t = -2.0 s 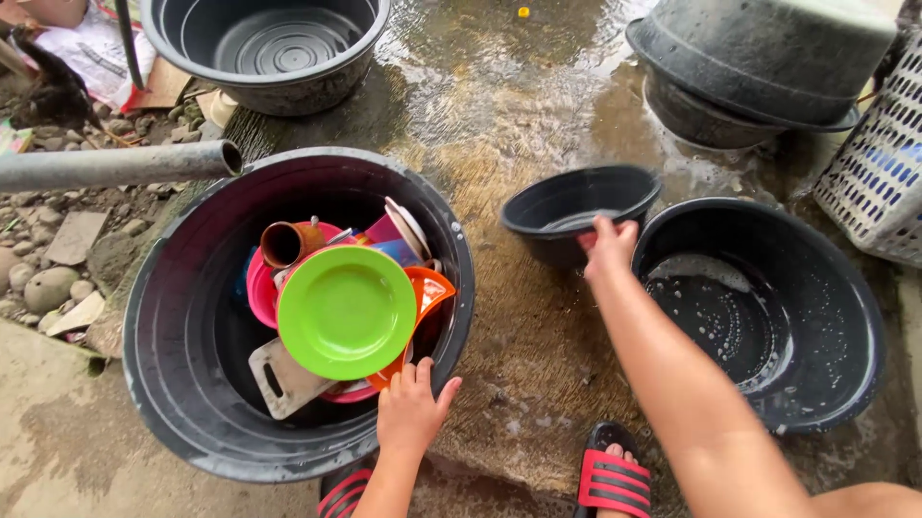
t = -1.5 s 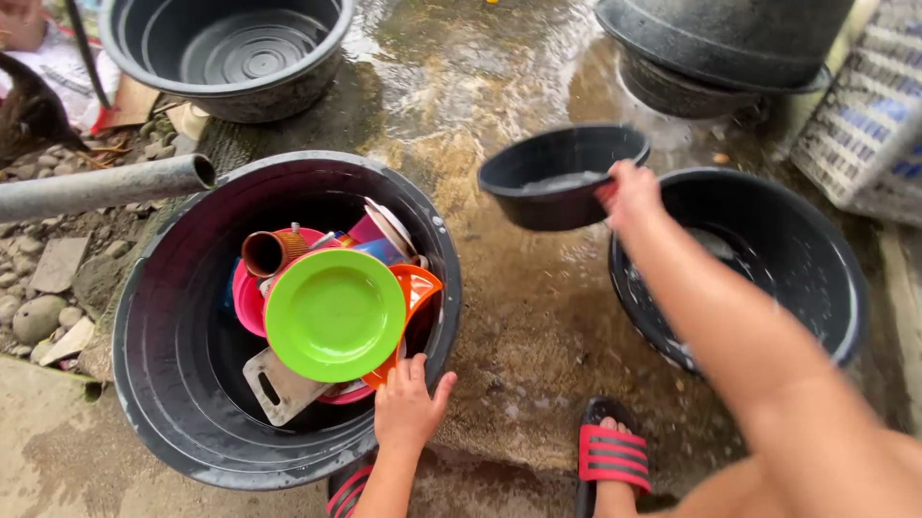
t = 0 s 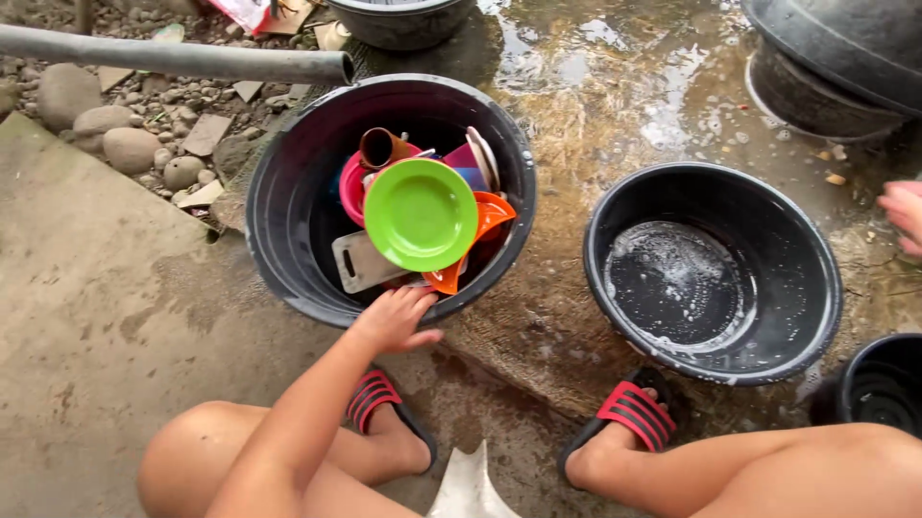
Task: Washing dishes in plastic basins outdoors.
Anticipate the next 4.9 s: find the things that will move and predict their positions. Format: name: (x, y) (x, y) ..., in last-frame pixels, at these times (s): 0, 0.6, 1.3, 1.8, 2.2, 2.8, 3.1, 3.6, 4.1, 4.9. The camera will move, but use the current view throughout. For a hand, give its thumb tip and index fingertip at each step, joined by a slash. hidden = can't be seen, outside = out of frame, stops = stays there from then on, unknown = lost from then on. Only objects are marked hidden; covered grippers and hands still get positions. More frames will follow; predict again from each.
medium black basin: (712, 273) (712, 273) (712, 273) (714, 264) (728, 246) (701, 237) (752, 238) (787, 226) (817, 226) (812, 239)
large black basin: (390, 201) (407, 215) (451, 222) (441, 209) stops
translucent teal plastic cup: hidden hidden hidden hidden (496, 301) (722, 110) (659, 103) (733, 115) (750, 145) (383, 270)
left hand: (445, 327)/(435, 291) (507, 313)/(496, 296) (422, 258)/(396, 259) (392, 279)/(393, 274) (480, 313)/(476, 286) (728, 151)/(715, 75) (681, 128)/(669, 68) (731, 159)/(737, 74) (719, 213)/(762, 126) (410, 286)/(404, 261)

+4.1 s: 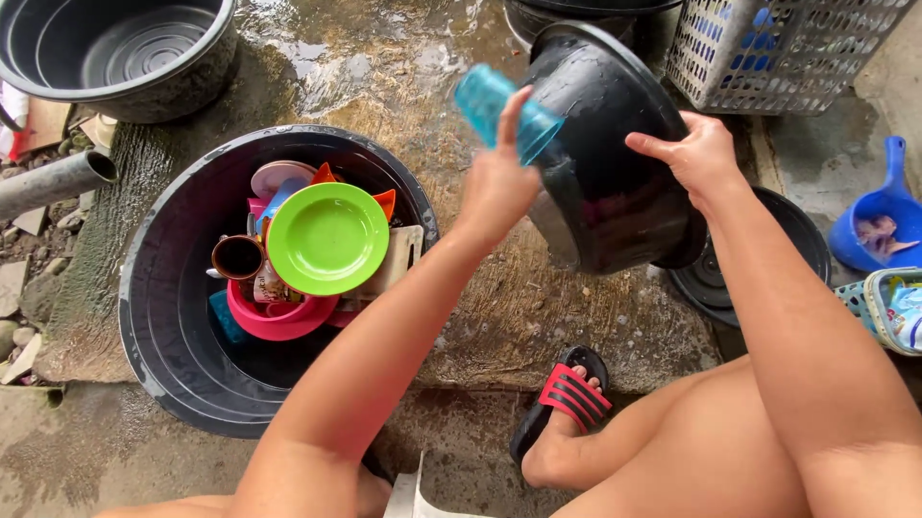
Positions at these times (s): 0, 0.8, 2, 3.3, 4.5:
medium black basin: (612, 150) (613, 160) (571, 147) (566, 133) (576, 101)
translucent teal plastic cup: (507, 114) (272, 355) (549, 183) (399, 327) (324, 249)
left hand: (515, 181)/(508, 94) (308, 358)/(293, 335) (541, 212)/(554, 154) (382, 335)/(371, 313) (317, 261)/(308, 229)
right hand: (632, 141)/(642, 123) (642, 195)/(661, 161) (631, 230)/(619, 227) (574, 183)/(581, 159) (622, 63)/(638, 63)

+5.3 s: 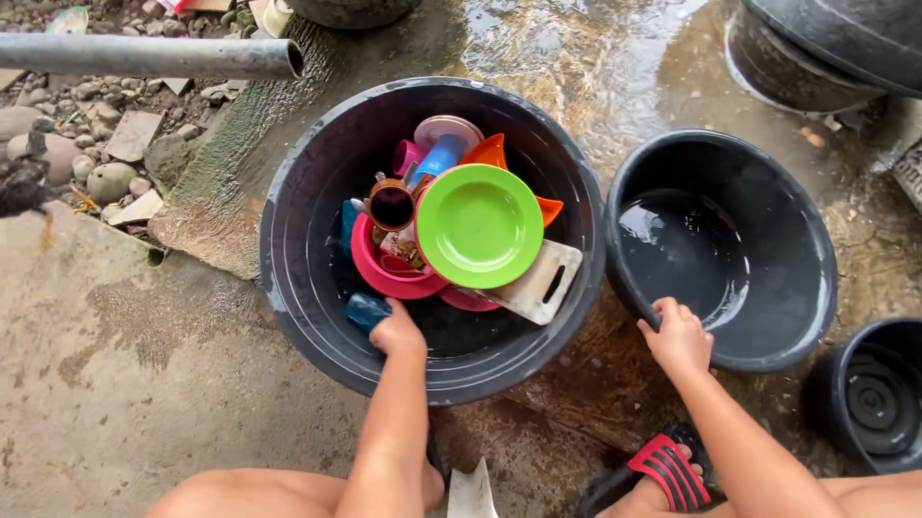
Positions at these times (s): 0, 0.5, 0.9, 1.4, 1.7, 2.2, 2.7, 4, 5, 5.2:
green plastic plate: (480, 226) (468, 226) (465, 248) (463, 258) (465, 254) (472, 256) (487, 245) (506, 255) (511, 209) (564, 169)
translucent teal plastic cup: (369, 314) (448, 295) (428, 151) (444, 165) (450, 160) (444, 170) (479, 120) (399, 305) (427, 130) (378, 255)
left hand: (404, 314)/(394, 316) (441, 315)/(440, 279) (441, 182)/(417, 135) (450, 191)/(430, 143) (454, 189)/(443, 140) (451, 192)/(428, 147) (480, 174)/(482, 116) (386, 313)/(386, 281) (422, 154)/(408, 139) (381, 277)/(358, 260)
right hand: (642, 326)/(656, 301) (492, 249)/(503, 206) (473, 226)/(489, 188) (483, 236)/(491, 208) (487, 237)/(494, 202) (490, 231)/(499, 196) (492, 203)/(487, 194) (539, 253)/(510, 244) (532, 185)/(526, 171) (629, 174)/(637, 158)

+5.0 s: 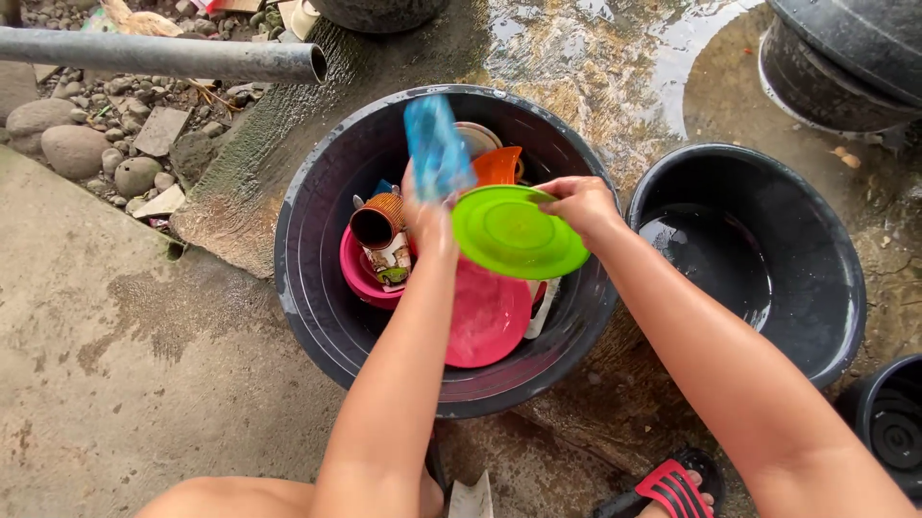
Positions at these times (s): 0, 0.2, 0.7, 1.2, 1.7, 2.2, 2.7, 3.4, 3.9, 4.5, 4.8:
green plastic plate: (520, 230) (576, 191) (722, 286) (678, 269) (672, 264) stops
translucent teal plastic cup: (438, 147) (379, 271) (364, 304) (400, 332) (358, 291) stops
pink plastic plate: (480, 309) (480, 309) (480, 309) (480, 309) (453, 284) (461, 276) (464, 289) (459, 290) (461, 296) (448, 299) (476, 258)
left hand: (431, 172)/(418, 156) (384, 293)/(363, 275) (383, 309)/(384, 293) (442, 342)/(428, 320) (449, 308)/(442, 305) (460, 303)/(455, 294) (479, 293)/(479, 294) (460, 279)/(460, 272) (471, 279)/(470, 273) (458, 280)/(461, 277) (440, 353)/(464, 338)
right hand: (542, 207)/(537, 192) (644, 201)/(652, 184) (782, 318)/(776, 299) (695, 306)/(686, 283) (491, 287)/(519, 251) (505, 287)/(527, 264) (509, 294)/(537, 274) (515, 292)/(529, 289) (513, 287)/(527, 288) (498, 312)/(520, 292) (531, 251)/(535, 228)

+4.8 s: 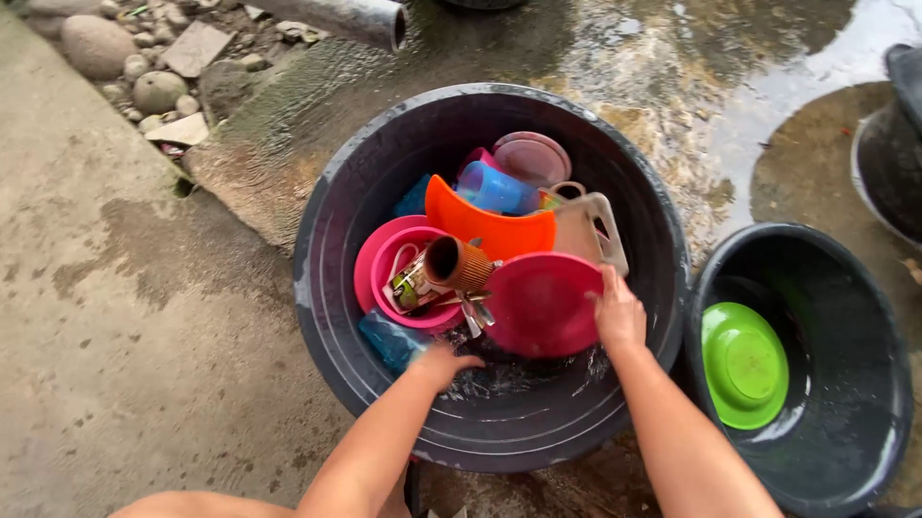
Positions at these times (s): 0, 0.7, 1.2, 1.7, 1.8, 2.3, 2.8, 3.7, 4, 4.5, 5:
translucent teal plastic cup: (393, 341) (393, 341) (393, 341) (393, 341) (393, 341) (393, 341) (393, 341) (394, 319) (414, 344) (500, 368) (449, 367)
pink plastic plate: (543, 304) (491, 350) (531, 354) (537, 351) (539, 350) (485, 366) (532, 313) (436, 198) stops
brown textured mug: (457, 263) (457, 263) (457, 263) (457, 263) (457, 263) (457, 263) (457, 263) (457, 263) (457, 263) (457, 263) (492, 288)
left hand: (459, 376)/(487, 365) (535, 311)/(535, 287) (509, 313)/(509, 285) (514, 313)/(511, 288) (516, 314)/(512, 288) (493, 336)/(482, 303) (508, 346)/(504, 318) (416, 354)/(439, 338) (437, 355)/(460, 335) (501, 378)/(502, 368) (486, 386)/(484, 382)
right hand: (590, 297)/(602, 273) (531, 359)/(562, 342) (573, 328)/(588, 310) (575, 324)/(591, 305) (576, 324)/(593, 305) (513, 344)/(549, 332) (558, 281)/(579, 276) (490, 200)/(492, 203) (534, 363)/(538, 355) (516, 324)/(509, 330) (501, 314)/(505, 272)

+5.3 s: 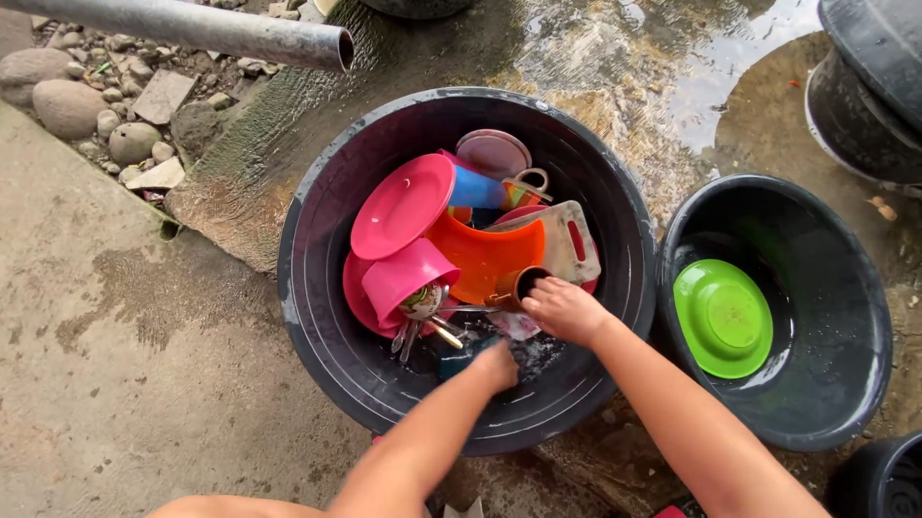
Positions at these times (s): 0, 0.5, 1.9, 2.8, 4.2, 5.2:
translucent teal plastic cup: (464, 361) (475, 357) (789, 274) (692, 336) stops
brown textured mug: (521, 289) (525, 292) (736, 303) (753, 341) (729, 348) (729, 348)
white printed mug: (422, 299) (422, 299) (442, 290) (453, 341) (515, 294) (507, 156)
blue plastic tumbler: (477, 189) (477, 189) (477, 189) (477, 189) (477, 189) (459, 163)
left hand: (474, 388)/(482, 376) (511, 359)/(523, 349) (476, 327)/(467, 316) (459, 366)/(460, 317) (511, 345)/(508, 336) (473, 179)/(464, 173)
right hand: (534, 318)/(532, 306) (532, 332)/(524, 329) (727, 285)/(820, 261) (671, 307)/(680, 307) (540, 286)/(538, 282) (526, 182)/(526, 128)

